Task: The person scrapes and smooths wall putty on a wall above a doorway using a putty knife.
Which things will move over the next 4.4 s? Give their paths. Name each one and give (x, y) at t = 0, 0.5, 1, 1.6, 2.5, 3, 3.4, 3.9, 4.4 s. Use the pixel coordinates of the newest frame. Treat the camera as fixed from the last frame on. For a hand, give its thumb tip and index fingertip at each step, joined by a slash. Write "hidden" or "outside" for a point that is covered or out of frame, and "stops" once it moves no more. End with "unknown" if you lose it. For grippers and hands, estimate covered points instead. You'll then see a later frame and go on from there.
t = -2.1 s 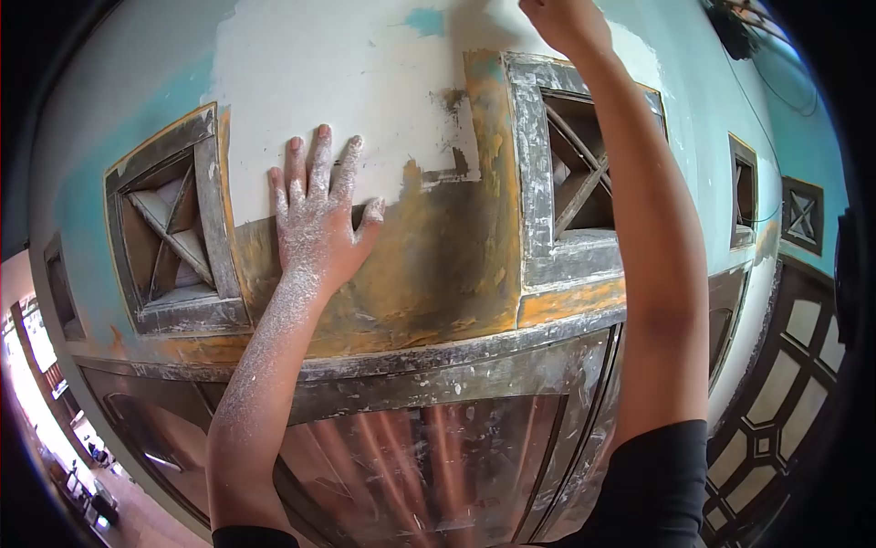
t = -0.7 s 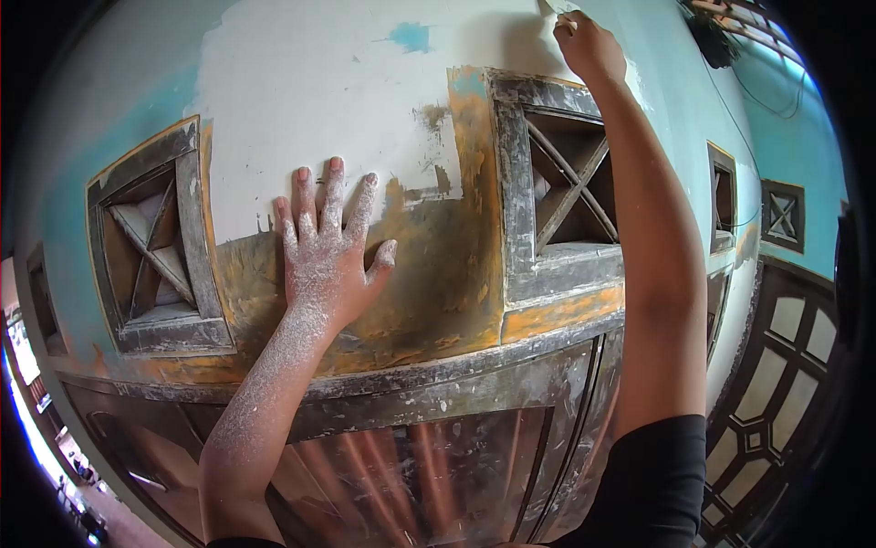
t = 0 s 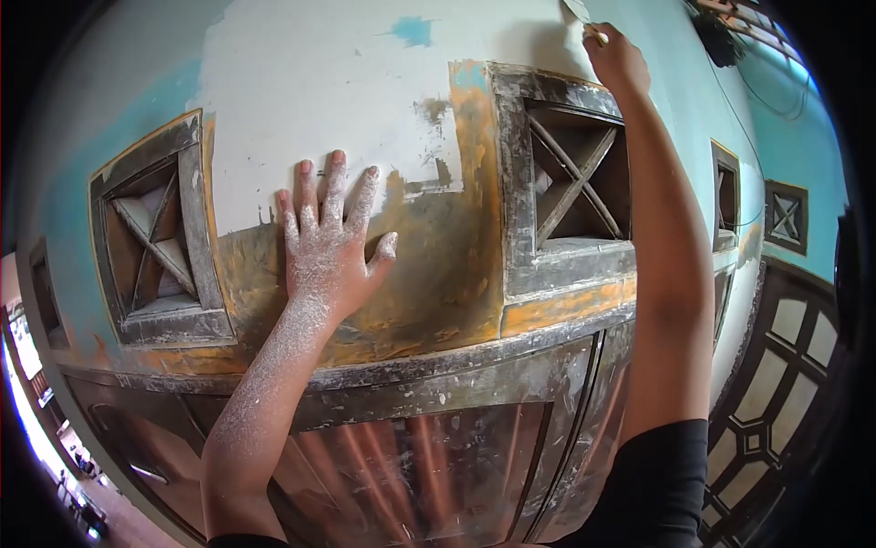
putty knife with yellow wooden handle: (586, 22) (546, 22) (501, 42) (500, 44) (556, 36) (595, 65) (627, 86) (624, 91) (560, 139)
right hand: (585, 33)/(592, 28) (548, 35)/(560, 26) (503, 61)/(514, 46) (503, 66)/(517, 54) (556, 46)/(565, 40) (595, 71)/(604, 67) (628, 94)/(632, 91) (632, 104)/(636, 98) (556, 161)/(567, 145)

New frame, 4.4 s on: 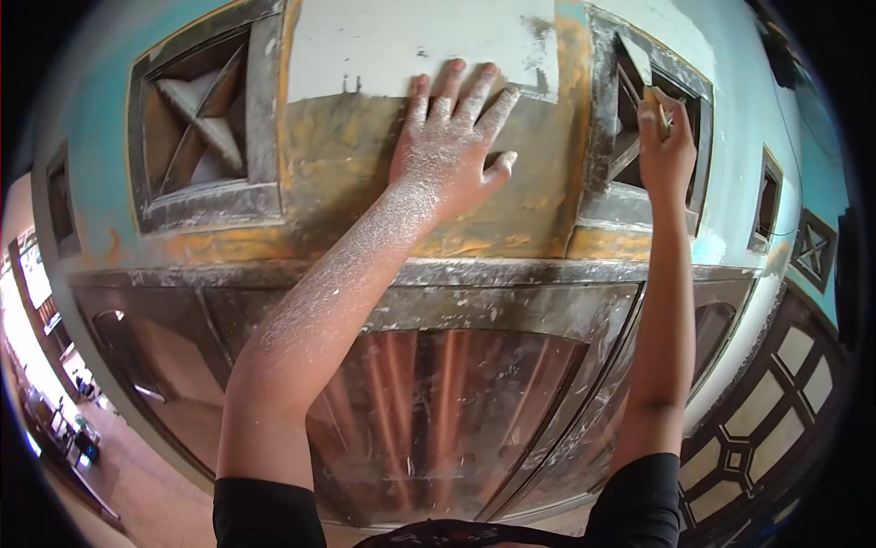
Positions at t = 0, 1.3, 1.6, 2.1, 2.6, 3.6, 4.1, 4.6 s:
putty knife with yellow wooden handle: (647, 86) (395, 246) (352, 223) (302, 204) (297, 155) (345, 184) (345, 159) (357, 162)
left hand: (504, 150)/(512, 87) (409, 298)/(388, 234) (364, 269)/(332, 211) (312, 242)/(297, 175) (305, 195)/(296, 125) (353, 216)/(344, 151) (359, 194)/(348, 135) (364, 191)/(353, 129)
right hand: (642, 104)/(651, 94) (402, 310)/(409, 253) (384, 304)/(365, 257) (477, 125)/(484, 79) (484, 138)/(491, 92) (489, 139)/(496, 93) unknown

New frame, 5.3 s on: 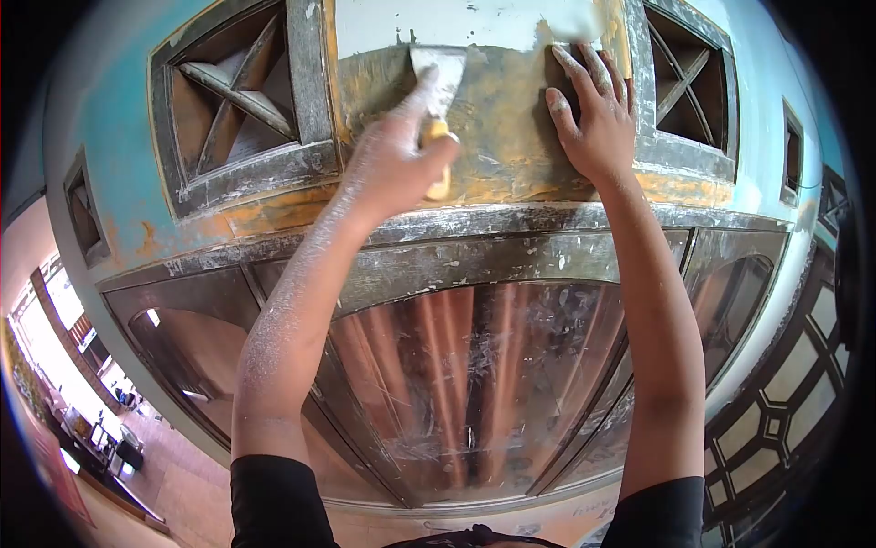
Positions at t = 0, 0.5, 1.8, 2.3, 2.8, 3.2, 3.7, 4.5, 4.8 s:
putty knife with yellow wooden handle: (437, 114) (451, 134) (515, 136) (539, 124) (527, 118) (515, 142) (505, 108) (486, 125) (485, 123)
left hand: (448, 137)/(424, 74) (464, 167)/(444, 97) (516, 175)/(494, 142) (411, 94)/(393, 38) (419, 103)/(399, 44) (420, 102)/(401, 43) (422, 105)/(402, 45) (424, 105)/(406, 44) (417, 105)/(392, 44)

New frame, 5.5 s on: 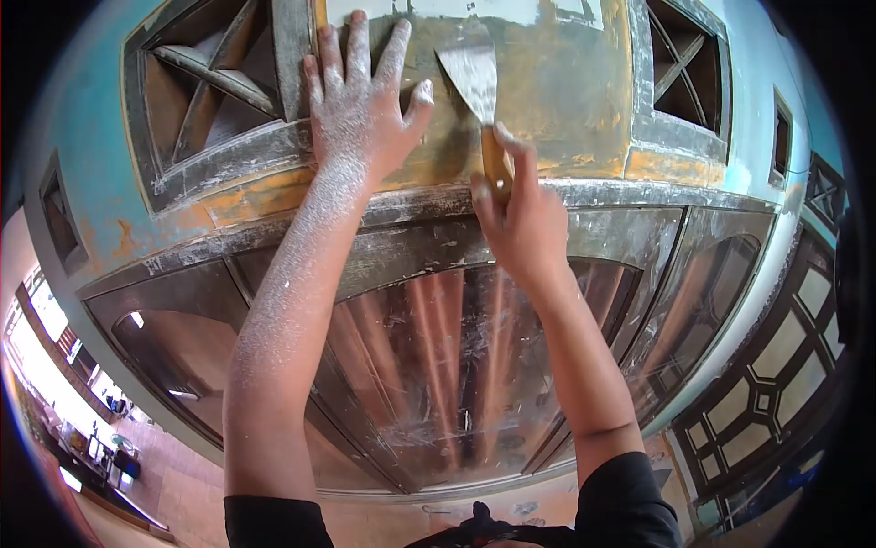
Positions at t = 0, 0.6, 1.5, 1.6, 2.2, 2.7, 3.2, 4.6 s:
putty knife with yellow wooden handle: (486, 121) (517, 169) (503, 64) (503, 91) (507, 86) (521, 153) (510, 127) (587, 114)
left hand: (420, 82)/(405, 19) (444, 145)/(439, 81) (436, 69)/(420, 4) (435, 66)/(418, 4) (438, 96)/(423, 30) (444, 125)/(430, 58) unknown
right hand: (475, 179)/(500, 137) (506, 227)/(532, 187) (493, 113)/(520, 74) (495, 141)/(520, 102) (501, 138)/(525, 100) (512, 202)/(534, 168) (500, 181)/(526, 144) (581, 155)/(598, 127)

